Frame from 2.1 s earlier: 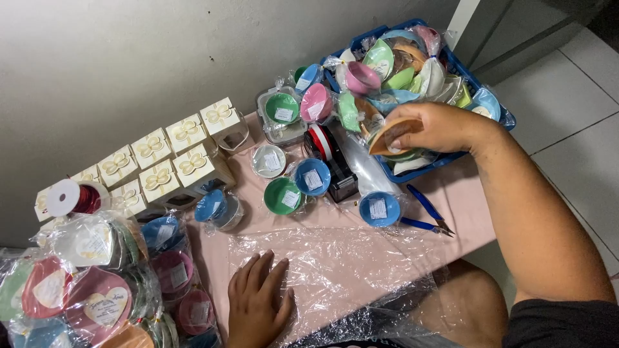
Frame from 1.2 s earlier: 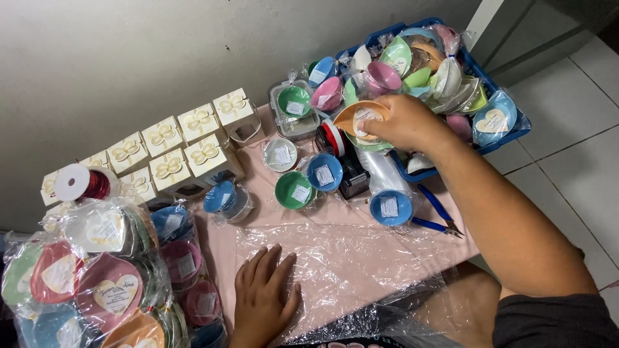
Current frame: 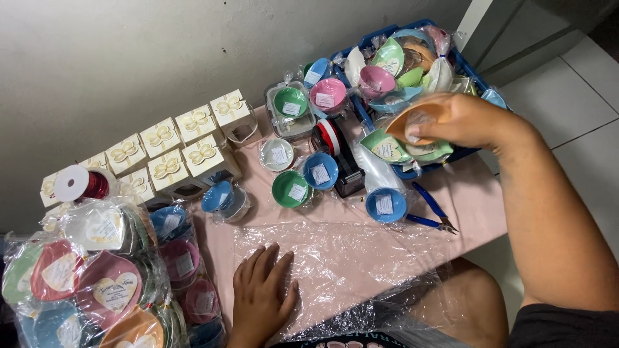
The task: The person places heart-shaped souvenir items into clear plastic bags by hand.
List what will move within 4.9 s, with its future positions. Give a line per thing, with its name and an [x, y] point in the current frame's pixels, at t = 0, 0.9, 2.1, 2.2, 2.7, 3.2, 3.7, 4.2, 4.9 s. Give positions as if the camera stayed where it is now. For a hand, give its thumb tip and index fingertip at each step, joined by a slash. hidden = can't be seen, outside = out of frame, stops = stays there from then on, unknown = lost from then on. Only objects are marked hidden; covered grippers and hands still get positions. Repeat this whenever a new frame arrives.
stack of orange and green leaf-shaped dishes: [413, 130] [344, 242] [312, 268] [306, 270] [302, 275] [310, 267] [332, 256] [335, 255] [335, 245]
left hand: [295, 284]/[289, 256] [288, 284]/[284, 255] [312, 285]/[309, 253] [312, 280]/[308, 252] [296, 289]/[292, 261] [306, 289]/[294, 251] [309, 281]/[301, 252] [322, 337]/[305, 301] outside
right hand: [411, 133]/[405, 112] [350, 253]/[337, 210] [324, 287]/[312, 245] [319, 291]/[299, 253] [305, 282]/[296, 251] [334, 281]/[311, 250] [337, 267]/[339, 236] [336, 271]/[341, 232] [345, 256]/[344, 223]

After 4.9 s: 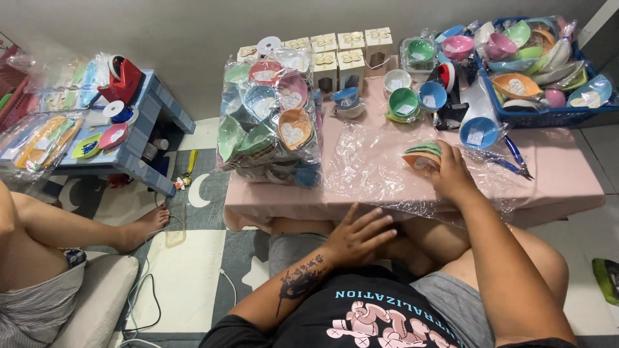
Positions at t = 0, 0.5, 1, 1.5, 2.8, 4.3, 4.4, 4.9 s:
stack of orange and green leaf-shaped dishes: [423, 158] [422, 157] [422, 156] [432, 152] [518, 191] [441, 178] [442, 181] [416, 163]
left hand: [375, 245]/[399, 232] [375, 254]/[379, 245] [346, 246]/[358, 239] [403, 196]/[409, 175] [503, 208]/[469, 193] [503, 211]/[491, 198] [454, 181]/[452, 167] [390, 163]/[390, 136]
right hand: [428, 168]/[437, 142] [428, 166]/[437, 140] [429, 170]/[435, 140] [436, 170]/[441, 139] [518, 197]/[518, 194] [461, 167]/[442, 177] [452, 187]/[450, 174] [439, 164]/[440, 153]

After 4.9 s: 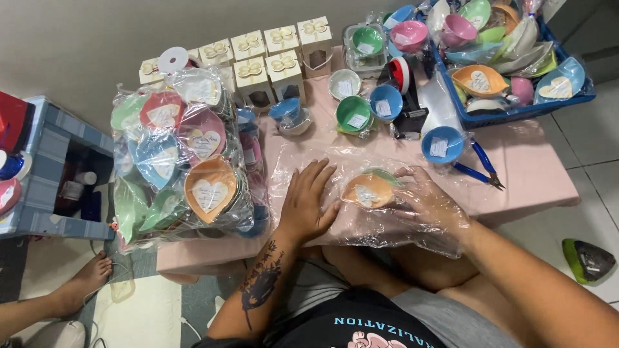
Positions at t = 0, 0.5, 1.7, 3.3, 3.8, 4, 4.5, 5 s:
stack of orange and green leaf-shaped dishes: [370, 189] [366, 190] [332, 172] [325, 172] [324, 169] [325, 169] [330, 173] [335, 176]
crinkled empty clear plastic bag: hidden hidden [158, 283] [158, 283] [279, 301] [321, 320] [333, 210] [374, 35]
left hand: [338, 203]/[334, 168] [330, 197]/[337, 172] [342, 196]/[351, 190] unknown
right hand: [395, 192]/[396, 173] [363, 200]/[372, 171] [352, 198]/[345, 172] [342, 189]/[340, 168] [340, 186]/[339, 165] [343, 185]/[339, 165] [347, 187]/[355, 172] [336, 184]/[336, 162]

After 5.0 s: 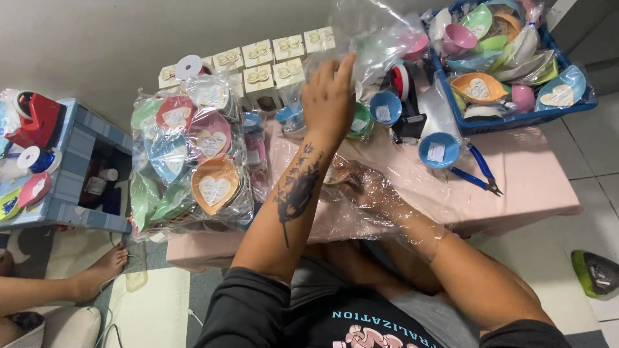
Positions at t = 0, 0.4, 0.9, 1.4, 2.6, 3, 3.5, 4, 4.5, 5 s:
stack of orange and green leaf-shaped dishes: [337, 175] [331, 172] [324, 167] [312, 165] [354, 188] [349, 191] [350, 181] [344, 184] [347, 189] [345, 181]
long clear plastic bag: [360, 198] [363, 199] [354, 194] [356, 194] [406, 224] [401, 226] [401, 221] [401, 220] [406, 224] [402, 218]
crinkled empty clear plastic bag: [372, 41] [358, 79] stops
left hand: [350, 86]/[350, 58] [370, 159]/[339, 111] [323, 215]/[323, 187] [326, 215]/[330, 197] [340, 177]/[327, 165] [336, 184]/[328, 162] [334, 182]/[323, 160] [324, 172]/[319, 169] [340, 188]/[337, 166] [345, 198]/[331, 161]
right hand: [337, 182]/[338, 161] [336, 196]/[336, 167] [344, 190]/[341, 167] [340, 180]/[336, 167] [376, 199]/[369, 184] [365, 199]/[356, 186] [361, 194]/[361, 188] [359, 198]/[360, 189] [359, 193]/[364, 190] [364, 188]/[362, 176]

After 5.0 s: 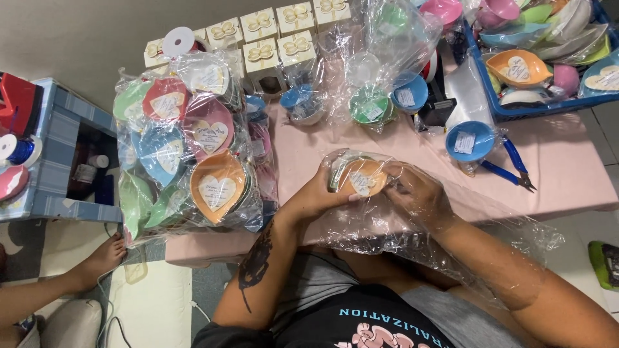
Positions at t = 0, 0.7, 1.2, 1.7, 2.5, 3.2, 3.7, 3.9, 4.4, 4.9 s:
stack of orange and green leaf-shaped dishes: [362, 177] [359, 171] [359, 164] [359, 160] [361, 156] [356, 154] [355, 155] [355, 154] [351, 149] [348, 149]
long clear plastic bag: [427, 220] [427, 214] [427, 212] [431, 210] [426, 209] [424, 207] [423, 208] [423, 206] stops
left hand: [364, 198]/[345, 153] [363, 190]/[338, 148] [359, 183]/[344, 144] [353, 177]/[347, 143] [352, 173]/[342, 141] [350, 172]/[343, 142] [348, 173]/[340, 141] [342, 168]/[340, 142] [346, 169]/[351, 151] [344, 167]/[348, 148]
right hand: [383, 185]/[382, 172] [385, 183]/[386, 165] [381, 180]/[380, 161] [393, 192]/[390, 182] [385, 186]/[376, 173] [386, 181]/[381, 159] [385, 183]/[378, 170] [388, 181]/[379, 168] [379, 189]/[384, 167] [375, 181]/[365, 158]

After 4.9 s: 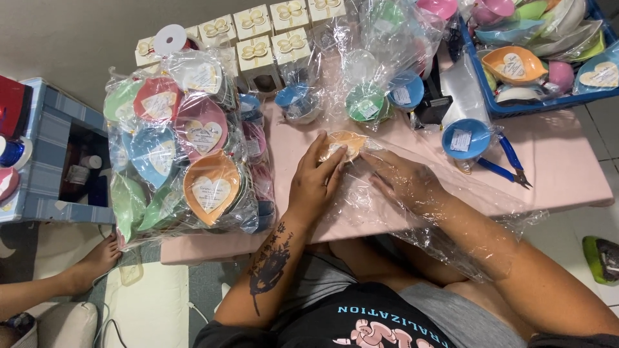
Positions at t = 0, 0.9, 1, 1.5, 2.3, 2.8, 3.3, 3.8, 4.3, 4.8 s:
orange leaf-shaped dish bunched with a blue dish: [514, 66] [514, 66] [514, 66] [520, 65] [578, 47] outside [556, 9] [497, 47] [522, 80] [431, 164]
left hand: [341, 164]/[345, 145] [344, 167]/[346, 152] [344, 170]/[346, 153] [344, 170]/[347, 152] [340, 171]/[346, 151] [341, 170]/[348, 152] [339, 169]/[346, 150] [342, 170]/[348, 150] [351, 178]/[353, 149] [403, 156]/[414, 113]
right hand: [372, 179]/[362, 156] [450, 220]/[431, 207] [497, 228]/[472, 220] [529, 81]/[553, 51] [576, 72]/[605, 32] outside [586, 11]/outside [516, 41]/[522, 36] [551, 83]/[549, 63] [463, 158]/[454, 138]

